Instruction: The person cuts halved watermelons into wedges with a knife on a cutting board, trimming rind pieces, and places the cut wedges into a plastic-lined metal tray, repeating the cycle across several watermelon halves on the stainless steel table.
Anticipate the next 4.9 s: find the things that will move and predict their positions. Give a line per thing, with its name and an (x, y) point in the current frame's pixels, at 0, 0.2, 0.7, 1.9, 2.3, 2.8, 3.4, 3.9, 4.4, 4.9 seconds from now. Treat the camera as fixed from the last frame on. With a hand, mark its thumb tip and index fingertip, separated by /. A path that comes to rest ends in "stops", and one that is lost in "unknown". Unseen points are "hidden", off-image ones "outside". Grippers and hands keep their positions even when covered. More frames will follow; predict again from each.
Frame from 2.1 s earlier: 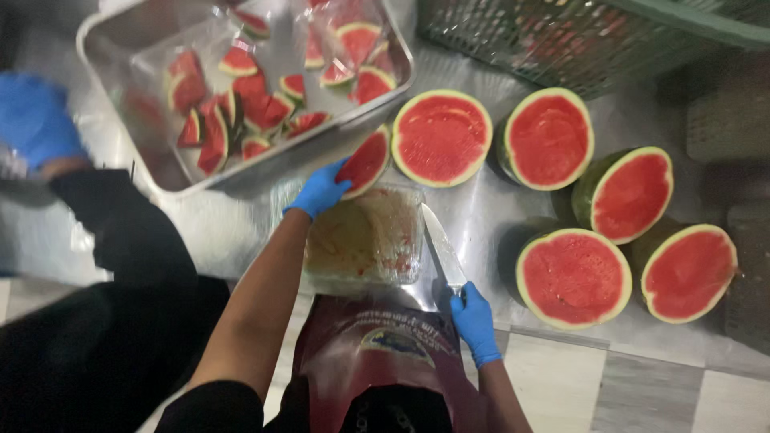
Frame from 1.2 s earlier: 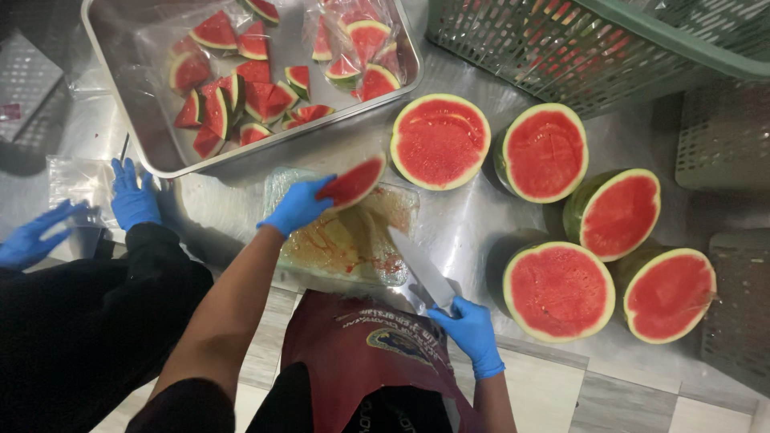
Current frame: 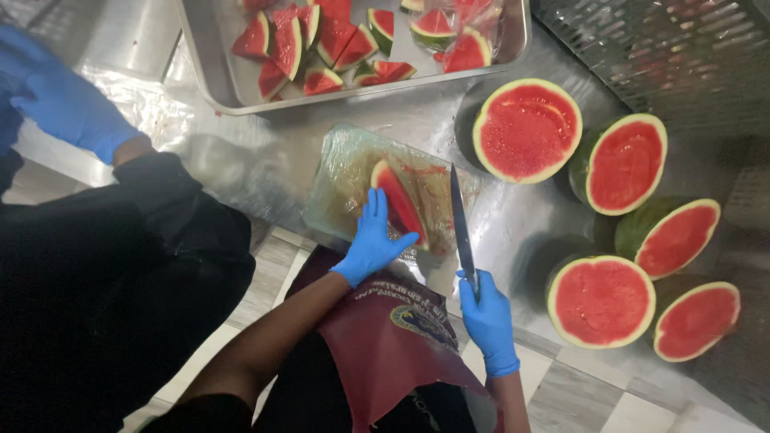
kitchen knife: (463, 233) (464, 232) (445, 227) (432, 227) (431, 228) (427, 225) (431, 245) (471, 255) (435, 224) (435, 225)
watermelon wedge: (401, 204) (401, 198) (414, 192) (415, 190) (415, 190) (411, 188) (391, 183) (377, 189) stops
left hand: (413, 237)/(378, 191) (400, 240)/(389, 185) (393, 219)/(396, 183) (393, 224)/(397, 187) (395, 224)/(397, 188) (389, 221)/(397, 188) (388, 216)/(381, 159) (416, 207)/(426, 177) (420, 208)/(414, 185) (418, 211)/(416, 192)
right hand: (463, 281)/(466, 272) (470, 280)/(474, 266) (450, 277)/(458, 270) (442, 280)/(449, 274) (441, 279)/(448, 274) (435, 269)/(442, 258) (435, 281)/(442, 275) (447, 291)/(450, 295) (427, 268)/(435, 261) (426, 268)/(436, 261)

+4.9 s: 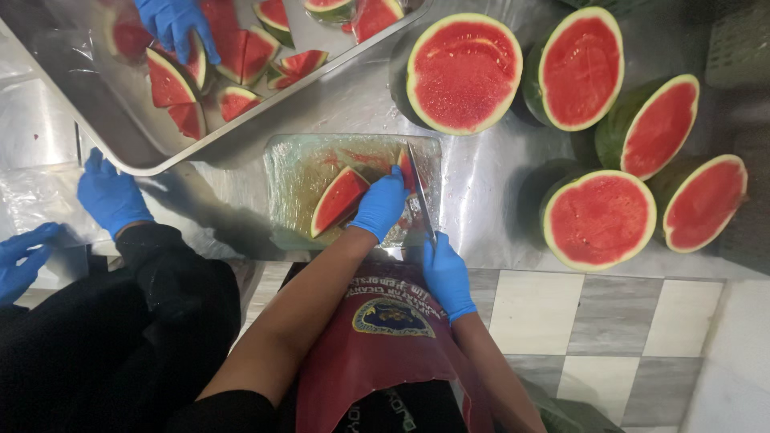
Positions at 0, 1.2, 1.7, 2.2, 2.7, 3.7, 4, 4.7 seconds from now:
kitchen knife: (422, 198) (415, 183) (437, 237) (471, 254) (487, 247) (477, 242) (478, 244) (477, 237)
watermelon wedge tip: (407, 170) (413, 174) (411, 173) (420, 178) (424, 135) (283, 31) (281, 4) hidden
left hand: (403, 189)/(394, 171) (411, 198)/(390, 157) (413, 194)/(390, 150) (433, 195)/(424, 160) (445, 142)/(413, 115) outside outside (366, 213)/(336, 176)
right hand: (428, 244)/(435, 234) (423, 224)/(432, 216) (450, 276)/(462, 275) (474, 294)/(482, 293) (489, 285)/(491, 290) (475, 274)/(479, 273) (474, 275)/(477, 278) (480, 276)/(479, 281)

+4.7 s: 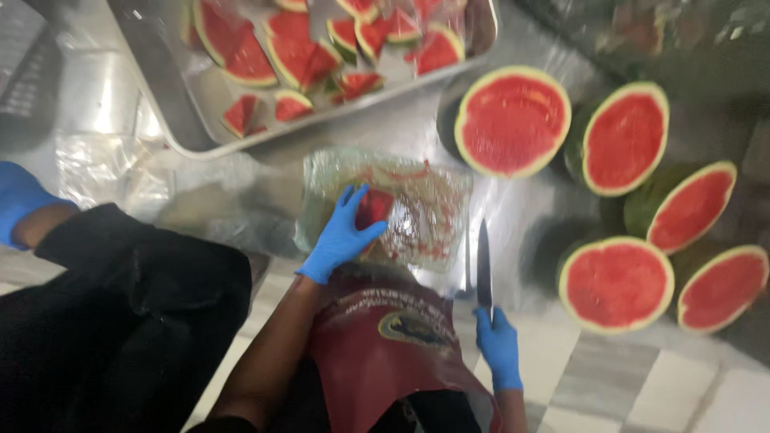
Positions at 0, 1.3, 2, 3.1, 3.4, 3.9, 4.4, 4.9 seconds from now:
kitchen knife: (484, 272) (419, 236) (404, 211) (408, 230) (409, 233) (405, 229) (409, 217) (413, 234)
watermelon wedge: (374, 209) (402, 219) (406, 216) (396, 221) stops
left hand: (383, 228)/(361, 186) (389, 235)/(389, 197) (391, 237)/(389, 198) (382, 242)/(382, 201) (383, 244)/(382, 203) (386, 244)/(382, 203) (384, 242)/(380, 203) (391, 241)/(386, 202)
right hand: (480, 311)/(477, 315) (435, 283)/(444, 277) (417, 248)/(425, 240) (426, 275)/(439, 275) (429, 278)/(440, 277) (422, 268)/(434, 268) (419, 254)/(425, 241) (427, 277)/(438, 275)

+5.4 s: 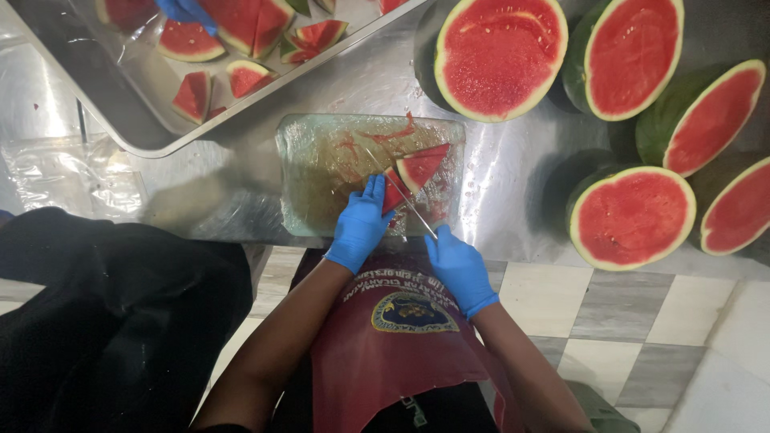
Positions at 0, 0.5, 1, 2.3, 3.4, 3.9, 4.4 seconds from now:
kitchen knife: (404, 197) (400, 182) (409, 196) (402, 180) (396, 195) (391, 175) (402, 195)
right hand: (428, 239)/(441, 238) (416, 218)/(417, 209) (432, 243)/(443, 238) (422, 221)/(426, 216) (420, 239)/(433, 238) (410, 213)/(415, 207) (425, 242)/(437, 239)

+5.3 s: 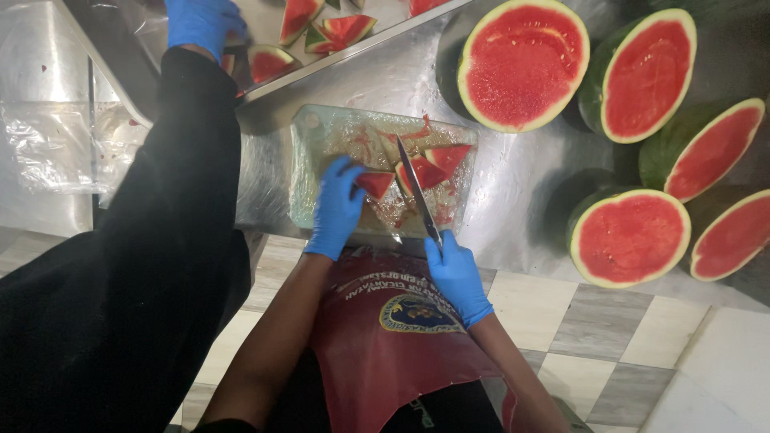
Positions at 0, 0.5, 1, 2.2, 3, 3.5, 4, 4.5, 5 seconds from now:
kitchen knife: (417, 192) (405, 198) (399, 190) (454, 209) (464, 216) (472, 222) stops
watermelon wedge: (374, 184) (380, 180) (379, 177) (375, 182) (367, 177) (319, 92) (261, 11) outside outside
bunch of watermelon slices: (422, 174) (422, 174) (422, 174) (422, 174) (421, 175) (408, 186) (403, 176) (332, 55) hidden
left hand: (365, 192)/(362, 164) (384, 195)/(369, 166) (388, 193)/(373, 168) (395, 208)/(363, 151) (381, 179)/(361, 158) (314, 94)/(306, 52) (227, 26)/(225, 20) (308, 73)/(306, 58) outside
right hand: (430, 241)/(438, 242) (424, 242)/(434, 241) (415, 233)/(424, 234) (461, 247)/(466, 244) (417, 193)/(459, 152) (404, 191)/(414, 153) (385, 184)/(411, 146) (353, 79)/(349, 54) (398, 180)/(432, 140)

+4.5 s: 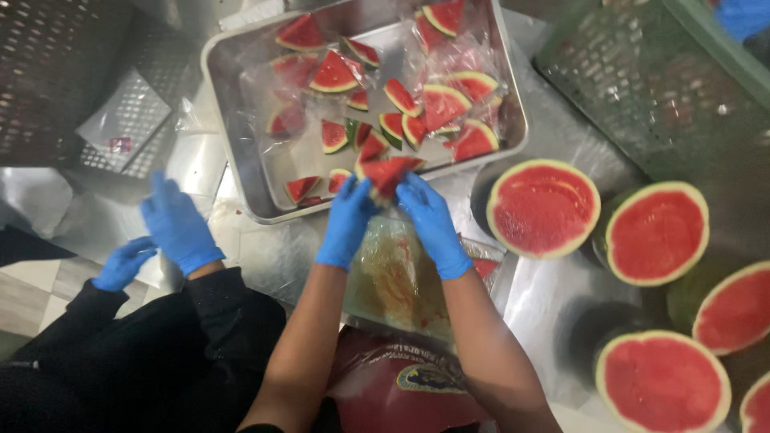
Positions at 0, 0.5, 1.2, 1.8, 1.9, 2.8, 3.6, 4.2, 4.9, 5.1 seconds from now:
kitchen knife: (490, 334) (490, 334) (490, 334) (469, 320) (469, 315) (570, 181) (490, 292) (446, 305) (444, 312) (445, 313)
triangular watermelon piece: (484, 267) (460, 266) (403, 258) (311, 103) hidden hidden hidden hidden hidden hidden
round watermelon half: (544, 208) (544, 208) (544, 208) (544, 208) (544, 208) (545, 211) (426, 289) (427, 286) (429, 280) (429, 278)
left hand: (367, 184)/(368, 172) (312, 125)/(281, 108) (398, 253)/(403, 241) (318, 87)/(292, 82) (336, 104)/(308, 97) (483, 174)/(481, 161) (398, 266)/(383, 242) (405, 270)/(383, 242) (402, 277)/(379, 246) (402, 278)/(380, 248)
right hand: (402, 194)/(402, 174) (428, 281)/(464, 250) (395, 280)/(416, 241) (443, 329)/(471, 319) (445, 323)/(473, 314) (527, 229)/(555, 214) (509, 354)/(508, 343) (471, 363)/(474, 359) (469, 372)/(476, 372) (470, 374)/(476, 376)

